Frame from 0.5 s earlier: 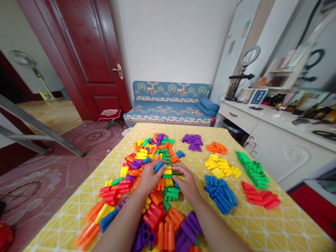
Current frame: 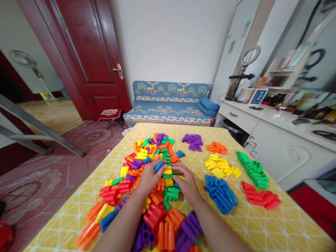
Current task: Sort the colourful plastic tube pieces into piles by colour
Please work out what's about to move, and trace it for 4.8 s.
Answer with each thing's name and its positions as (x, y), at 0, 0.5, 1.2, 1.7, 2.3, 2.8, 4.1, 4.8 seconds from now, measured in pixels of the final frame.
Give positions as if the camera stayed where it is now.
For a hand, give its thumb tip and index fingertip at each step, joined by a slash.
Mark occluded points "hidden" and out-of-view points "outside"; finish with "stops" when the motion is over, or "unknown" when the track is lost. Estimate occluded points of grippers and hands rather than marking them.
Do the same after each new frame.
yellow tube piece: (167, 170) (171, 171) (176, 168) (199, 154) hidden hidden hidden hidden
yellow tube piece: (181, 178) (181, 178) (181, 178) (181, 178) (181, 178) (181, 178) (231, 153) (231, 161)
left hand: (167, 165)/(168, 162) (168, 168)/(172, 158) (170, 171)/(172, 164) stops
right hand: (175, 176)/(171, 170) (170, 176)/(170, 165) (177, 173)/(177, 164) (202, 157)/(201, 152) (225, 163)/(217, 155) (207, 166)/(201, 162) (227, 155)/(227, 151) (230, 161)/(226, 156)

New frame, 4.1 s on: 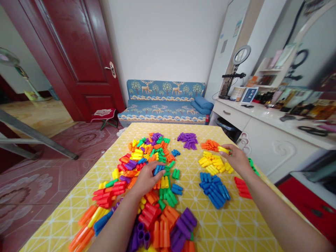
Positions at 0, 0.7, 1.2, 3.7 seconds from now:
yellow tube piece: (224, 150) (224, 158) hidden hidden
green tube piece: (176, 174) (176, 174) (176, 174) (240, 153)
right hand: (220, 152)/(220, 148) (224, 158)/(220, 153) (223, 160)/(222, 156) (241, 153)/(237, 152)

